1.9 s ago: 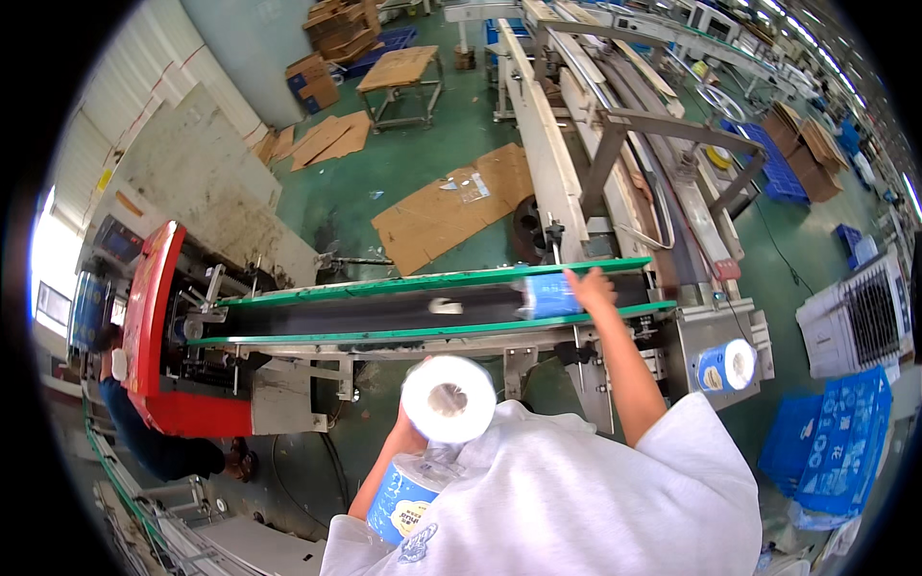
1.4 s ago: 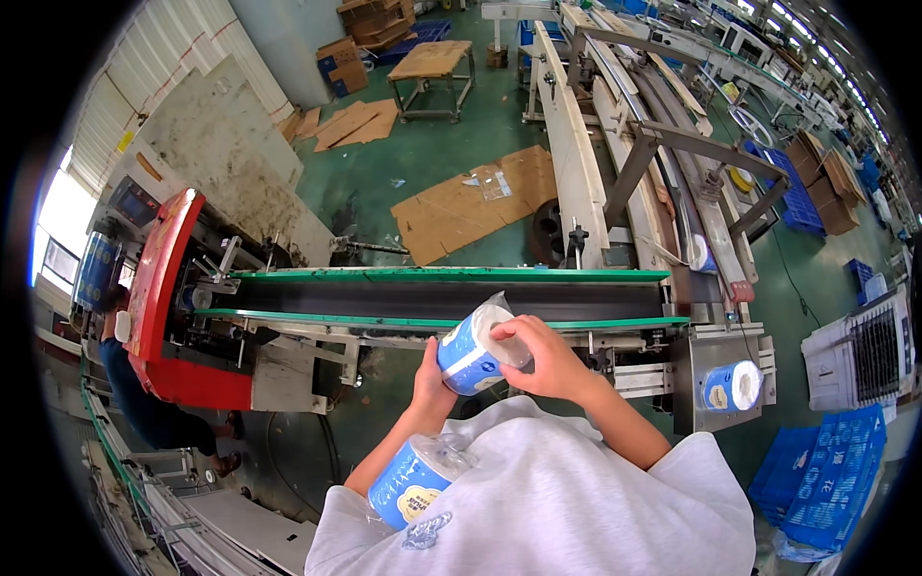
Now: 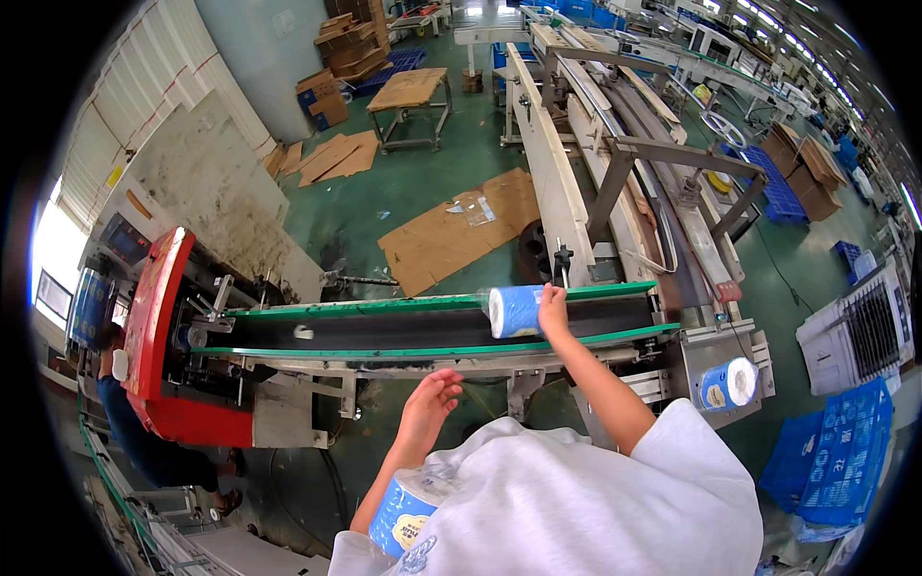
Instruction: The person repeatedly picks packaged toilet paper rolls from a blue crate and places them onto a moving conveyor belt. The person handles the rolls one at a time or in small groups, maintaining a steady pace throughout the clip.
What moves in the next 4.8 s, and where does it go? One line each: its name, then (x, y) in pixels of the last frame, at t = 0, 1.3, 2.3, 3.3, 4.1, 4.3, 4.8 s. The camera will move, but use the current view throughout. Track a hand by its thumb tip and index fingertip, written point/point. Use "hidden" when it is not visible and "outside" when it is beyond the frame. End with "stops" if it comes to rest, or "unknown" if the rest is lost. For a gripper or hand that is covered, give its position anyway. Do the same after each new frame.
blue-wrapped toilet paper roll: (408, 514) (419, 464) (492, 325) (699, 303) hidden hidden hidden
blue-wrapped toilet paper roll: (726, 384) (726, 384) (726, 384) (715, 377) (548, 394) (516, 416) (519, 420)
left hand: (436, 381)/(451, 374) (479, 359)/(497, 360) (456, 394)/(466, 392) (529, 390)/(539, 387) (507, 450)/(516, 323) (481, 462)/(485, 333) (475, 460)/(495, 353)
right hand: (544, 284)/(545, 292) (438, 433)/(429, 423) (508, 301)/(516, 309) (711, 374)/(738, 352) (537, 453)/(616, 352) (506, 475)/(577, 376) (506, 472)/(571, 378)

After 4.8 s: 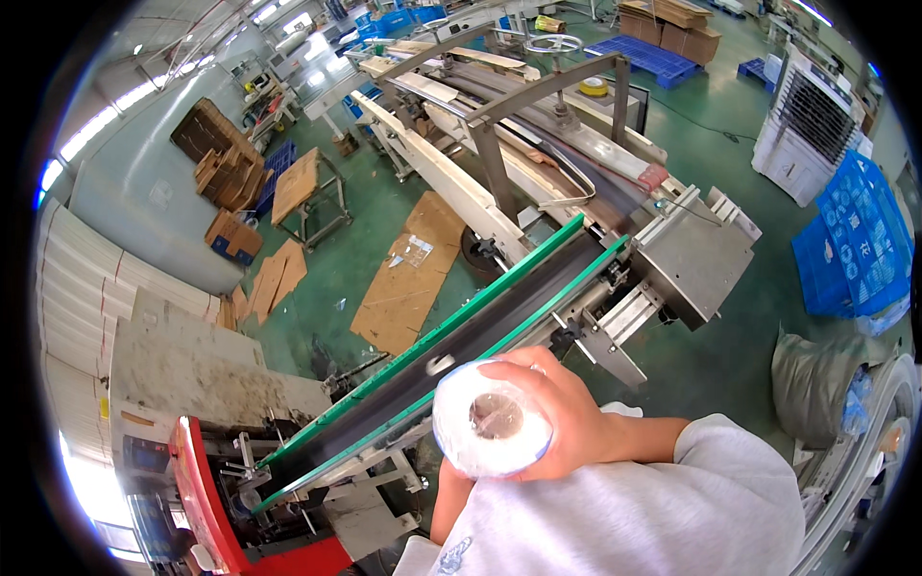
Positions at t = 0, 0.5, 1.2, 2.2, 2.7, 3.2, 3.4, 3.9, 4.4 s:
blue-wrapped toilet paper roll: (491, 418) (501, 371) (493, 397) (474, 335) (600, 229) hidden hidden hidden hidden
left hand: (486, 469)/(454, 370) (468, 399)/(442, 346) (431, 390)/(468, 362) (436, 418)/(439, 408) (531, 415)/(537, 411) (690, 392)/(696, 393) (747, 367)/(750, 369) (822, 270)/(823, 274) (845, 242)/(846, 247)
right hand: (502, 469)/(495, 361) (533, 417)/(530, 309) (518, 337)/(494, 329) (468, 318)/(482, 306) (651, 359)/(660, 346) (717, 381)/(722, 371) (747, 366)/(749, 358) (814, 312)/(813, 309) (855, 276)/(852, 275)

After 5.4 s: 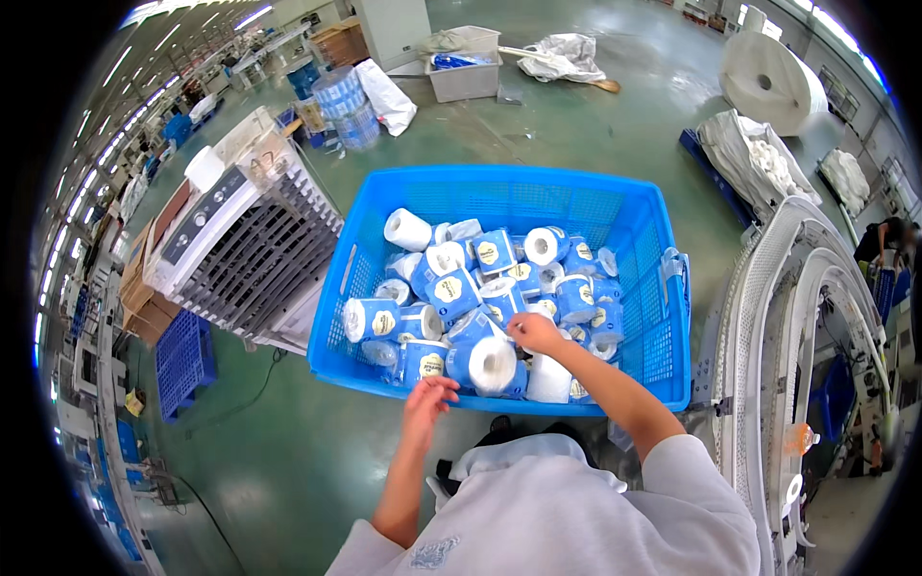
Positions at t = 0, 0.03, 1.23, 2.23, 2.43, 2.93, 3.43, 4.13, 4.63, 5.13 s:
toilet paper roll: (484, 359) (484, 359) (543, 369) (749, 392) (747, 408) (745, 434) (752, 487) (752, 487) hidden hidden
toilet paper roll: hidden hidden hidden (520, 372) (520, 372) (520, 372) (511, 376) (583, 372) (584, 400) (629, 351)
crumpled blue plastic wrappers: hidden hidden (592, 347) (447, 335) (418, 352) hidden hidden (502, 405) (513, 413) (411, 347)
left hand: (439, 388)/(447, 383) (442, 378)/(449, 374) (521, 370)/(548, 332) (414, 310)/(415, 310) (417, 321)/(406, 310) (528, 376)/(533, 356) (501, 396)/(508, 355) (551, 365)/(538, 339) (564, 360)/(579, 364) (398, 333)/(386, 316)
right hand: (508, 334)/(510, 330) (511, 333)/(513, 329) (618, 317)/(617, 316) (769, 399)/(760, 395) (760, 424)/(749, 421) (758, 431)/(760, 437) (745, 376)/(762, 369) (589, 332)/(590, 319) (615, 347)/(613, 318) (632, 327)/(639, 317)

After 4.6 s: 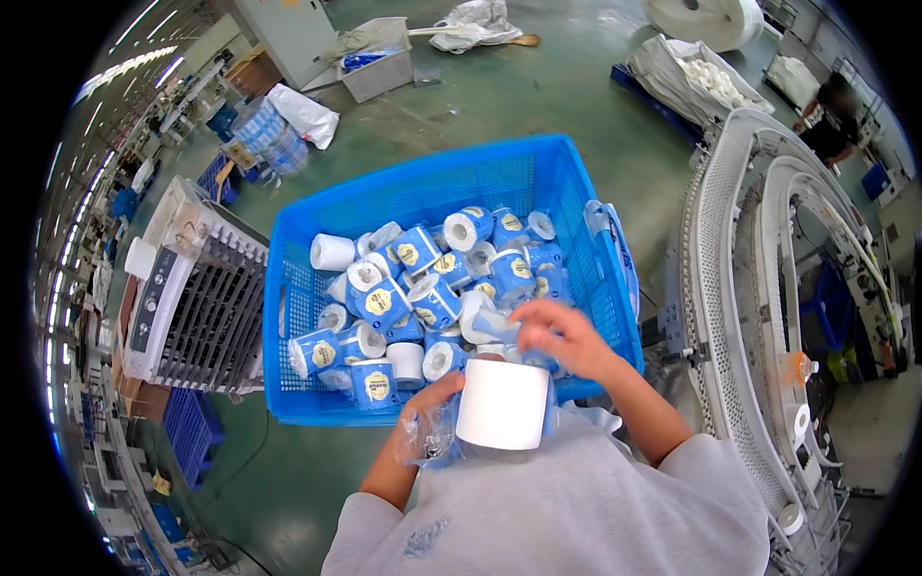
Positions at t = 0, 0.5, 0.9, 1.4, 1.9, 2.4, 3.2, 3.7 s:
toilet paper roll: (503, 405) (572, 323) (559, 321) stops
toilet paper roll: (444, 361) (444, 361) (438, 363) (426, 342) (450, 360) (506, 310) (722, 348) (743, 418)
crumpled blue plastic wrappers: (429, 433) (345, 377) (331, 412) (401, 436) (434, 435) (469, 423) (413, 371) (403, 390)
left hand: (467, 370)/(495, 364) (329, 367)/(315, 354) (320, 414)/(298, 391) (401, 377)/(394, 352) (433, 349)/(451, 346) (471, 333)/(491, 339) (384, 348)/(394, 330) (367, 366)/(377, 373)
right hand: (523, 342)/(516, 309) (564, 300)/(571, 285) (454, 378)/(434, 369) (452, 290)/(440, 307) (479, 324)/(474, 336) (552, 294)/(538, 276) (740, 337)/(751, 338) (525, 355)/(533, 344)

